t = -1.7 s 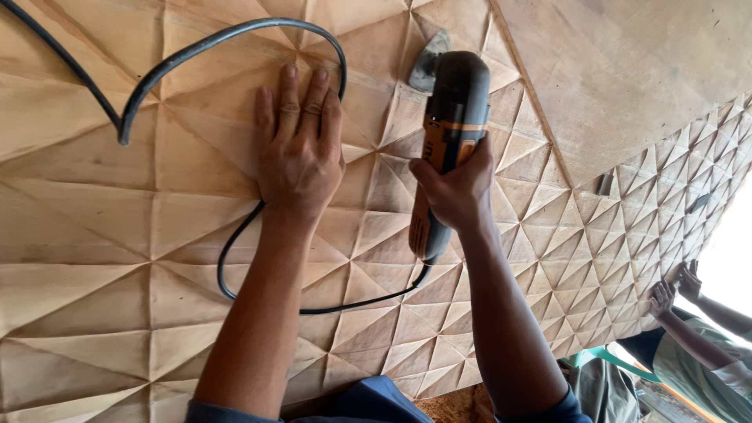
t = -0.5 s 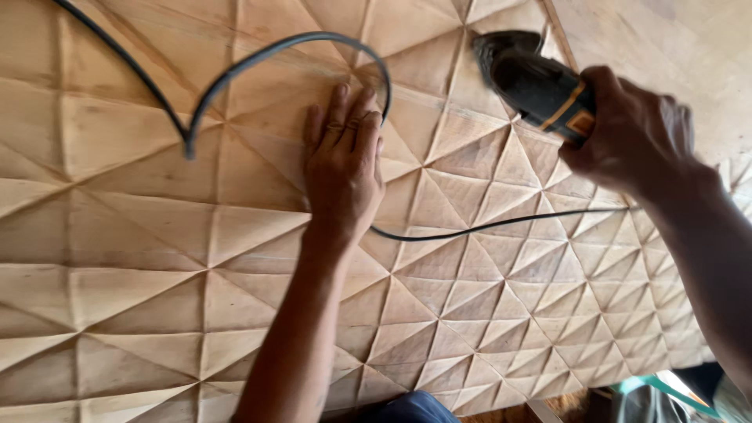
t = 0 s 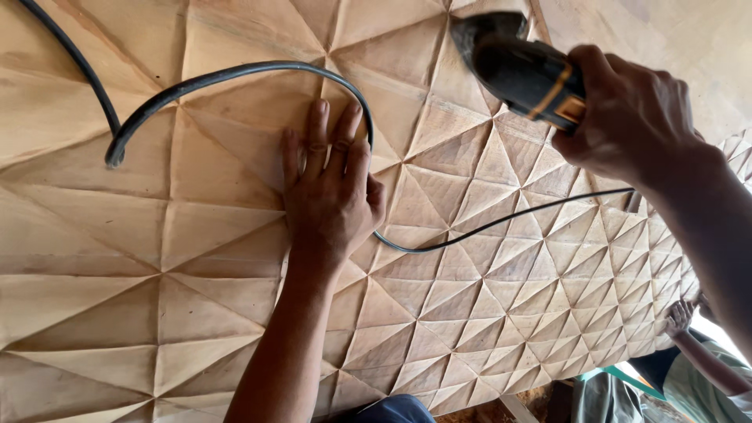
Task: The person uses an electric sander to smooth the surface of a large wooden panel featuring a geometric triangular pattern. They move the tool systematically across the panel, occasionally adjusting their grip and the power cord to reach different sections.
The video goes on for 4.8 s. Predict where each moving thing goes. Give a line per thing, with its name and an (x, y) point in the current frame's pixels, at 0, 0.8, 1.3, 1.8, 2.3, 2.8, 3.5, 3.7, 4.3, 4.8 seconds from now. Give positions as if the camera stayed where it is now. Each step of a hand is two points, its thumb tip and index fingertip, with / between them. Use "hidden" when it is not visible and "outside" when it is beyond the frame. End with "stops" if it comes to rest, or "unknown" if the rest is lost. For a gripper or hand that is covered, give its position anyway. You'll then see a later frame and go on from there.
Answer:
orange and black electric sander: (562, 94) (573, 120) (571, 127) (564, 127) (580, 106) (576, 92) (580, 110) (585, 107) (585, 105) (605, 72)
black power cord: (370, 141) (360, 177) (361, 173) (359, 171) (366, 173) stops
left hand: (358, 169)/(358, 131) (352, 163)/(323, 113) (347, 166)/(321, 104) (347, 157)/(322, 122) (361, 151)/(340, 141) unknown
right hand: (569, 128)/(570, 72) (571, 144)/(586, 98) (568, 149)/(578, 103) (554, 149)/(573, 102) (558, 139)/(576, 91) (563, 129)/(581, 78) (565, 132)/(585, 81) (564, 135)/(585, 90) (569, 134)/(587, 71) (594, 106)/(599, 75)

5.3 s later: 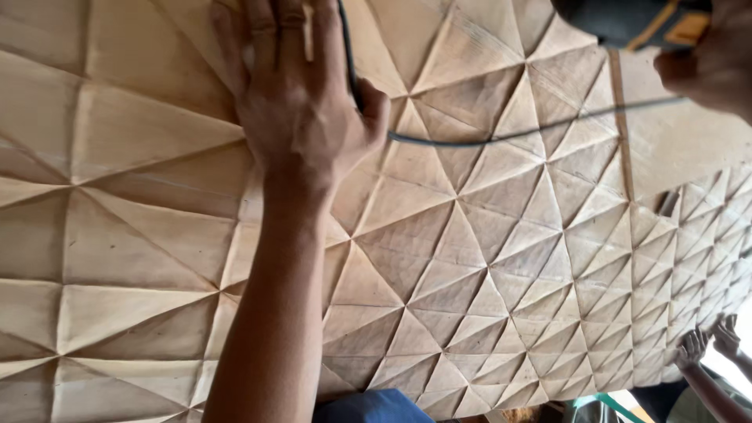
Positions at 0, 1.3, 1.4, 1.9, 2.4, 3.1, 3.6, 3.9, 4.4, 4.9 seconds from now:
orange and black electric sander: (667, 24) (621, 88) (625, 75) (622, 96) (615, 47) (622, 85) (605, 92) (602, 113) (495, 413) outside
black power cord: (356, 100) (354, 107) (349, 105) (361, 112) (349, 110) (348, 113) (340, 109) (343, 100) (320, 79) (224, 237)
left hand: (353, 86)/outside (353, 88)/outside (353, 88)/outside (356, 84)/outside (353, 84)/outside (358, 83)/outside (358, 86)/outside (363, 84)/outside (344, 99)/(351, 28) outside/(184, 411)
right hand: (661, 67)/(663, 47) (603, 128)/(631, 48) (605, 122)/(636, 48) (596, 134)/(625, 60) (588, 97)/(622, 20) (606, 121)/(635, 51) (595, 127)/(625, 65) (582, 159)/(624, 96) outside/(471, 385) outside

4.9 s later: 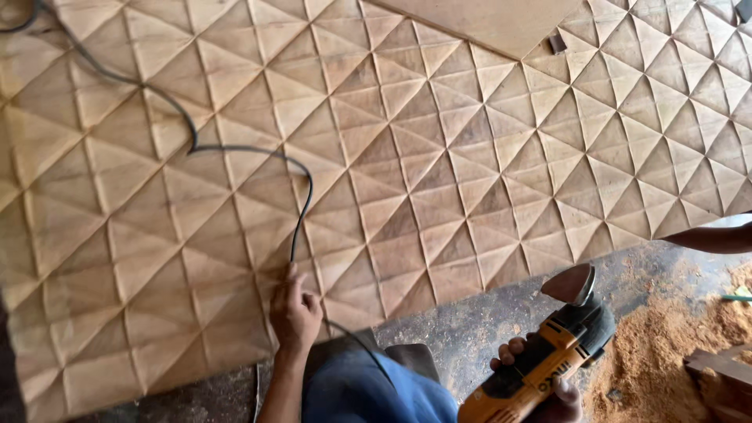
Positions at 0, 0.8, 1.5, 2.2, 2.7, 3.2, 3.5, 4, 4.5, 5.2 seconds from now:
orange and black electric sander: (543, 364) outside outside outside outside outside (5, 179) (123, 90) (288, 87) (316, 73)
black power cord: (300, 217) (127, 87) stops
left hand: (307, 289)/(306, 271) outside outside outside outside outside outside outside/(105, 71) (213, 73)/(257, 62) outside
right hand: (561, 383)/(529, 334) outside outside outside outside outside outside/(55, 177) (123, 90)/(175, 106) (283, 74)/(335, 87) (312, 66)/(347, 64)

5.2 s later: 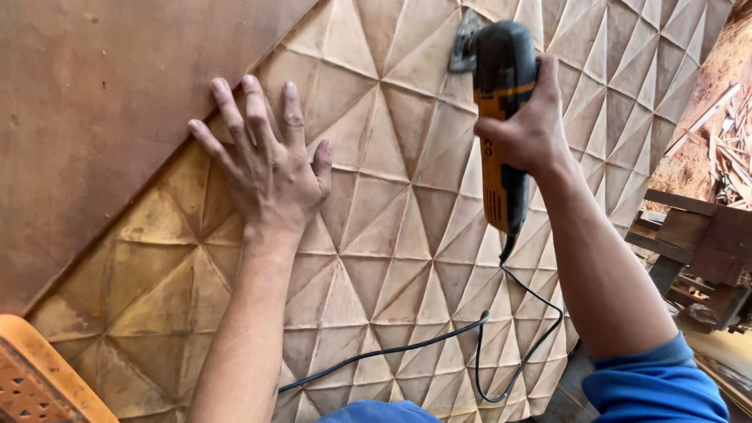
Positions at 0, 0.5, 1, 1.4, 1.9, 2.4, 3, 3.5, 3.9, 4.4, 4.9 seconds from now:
orange and black electric sander: (503, 127) (498, 138) (499, 150) (507, 153) (511, 159) (512, 137) (498, 158) (488, 139) (496, 147) (481, 155) (477, 158)
black power cord: (405, 347) (405, 347) (405, 347) (441, 386) (32, 255) (240, 306) (269, 114) (273, 103) stops
left hand: (327, 135)/(288, 83) (336, 137)/(296, 90) (365, 163)/(326, 118) (461, 343)/(458, 332) (142, 407)/(103, 364) (287, 296)/(280, 297) (391, 84)/(353, 9) (390, 77)/(354, 33) (390, 69)/(356, 27) (388, 73)/(351, 36) (387, 65)/(351, 27)
right hand: (482, 124)/(519, 72) (476, 139)/(519, 90) (475, 134)/(518, 88) (482, 139)/(527, 91) (482, 128)/(501, 111) (484, 131)/(534, 81) (476, 142)/(514, 92) (469, 141)/(513, 101) (475, 134)/(521, 87) (457, 145)/(504, 106) (455, 134)/(504, 96)

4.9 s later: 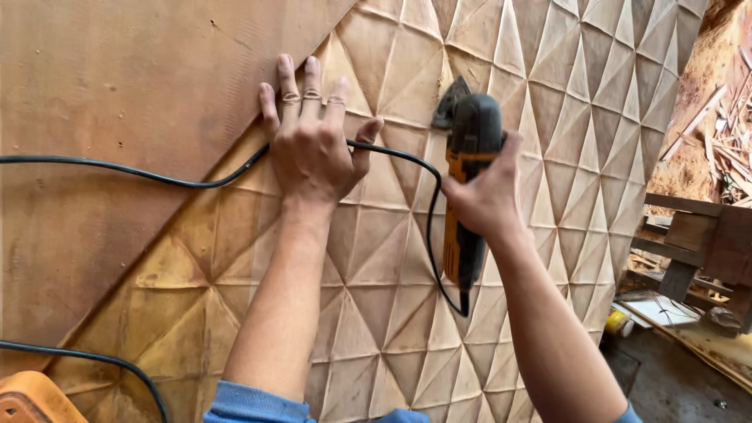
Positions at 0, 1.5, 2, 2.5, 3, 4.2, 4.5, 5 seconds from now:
orange and black electric sander: (469, 186) (444, 170) (415, 183) (414, 181) (416, 187) (463, 170) (470, 167) (477, 168)
black power cord: (268, 148) (251, 160) (213, 159) (206, 156) (231, 157) (265, 148) (261, 145) (256, 153)
left hand: (376, 109)/(341, 75) (321, 107)/(320, 95) (311, 108)/(315, 98) (309, 100)/(314, 100) (318, 117)/(319, 111) (322, 101)/(322, 96) (319, 95)/(320, 90) (324, 108)/(323, 103)
right hand: (446, 164)/(489, 127) (422, 170)/(470, 110) (392, 165)/(432, 114) (388, 153)/(428, 101) (392, 161)/(436, 110) (446, 169)/(493, 128) (449, 165)/(496, 124) (455, 171)/(500, 132)

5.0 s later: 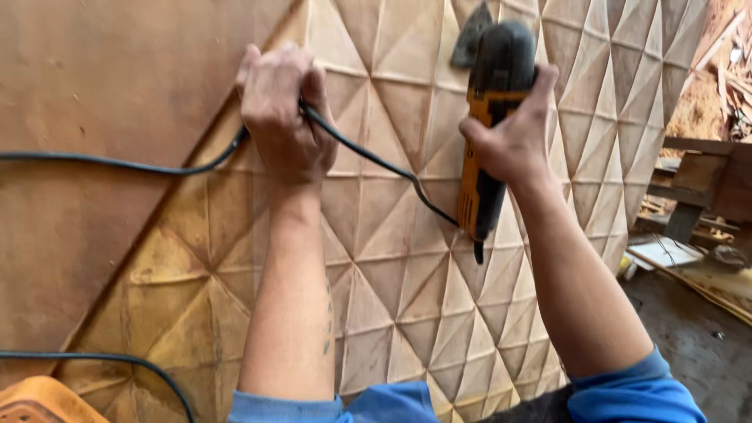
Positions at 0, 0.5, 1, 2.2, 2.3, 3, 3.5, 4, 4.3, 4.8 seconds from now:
orange and black electric sander: (491, 127) (510, 101) (517, 132) (528, 109) (524, 112) (528, 100) (536, 88) (534, 95) (537, 88) (543, 110)
left hand: (316, 71)/(313, 65) (323, 66)/(316, 59) (322, 63)/(315, 57) (327, 67)/(312, 55) stops
right hand: (466, 132)/(517, 83) (483, 107)/(528, 52) (492, 131)/(536, 75) (500, 124)/(532, 60) (498, 121)/(532, 60) (497, 114)/(535, 51) (507, 102)/(536, 25) (511, 100)/(542, 18) (507, 100)/(539, 20) (511, 115)/(540, 41)

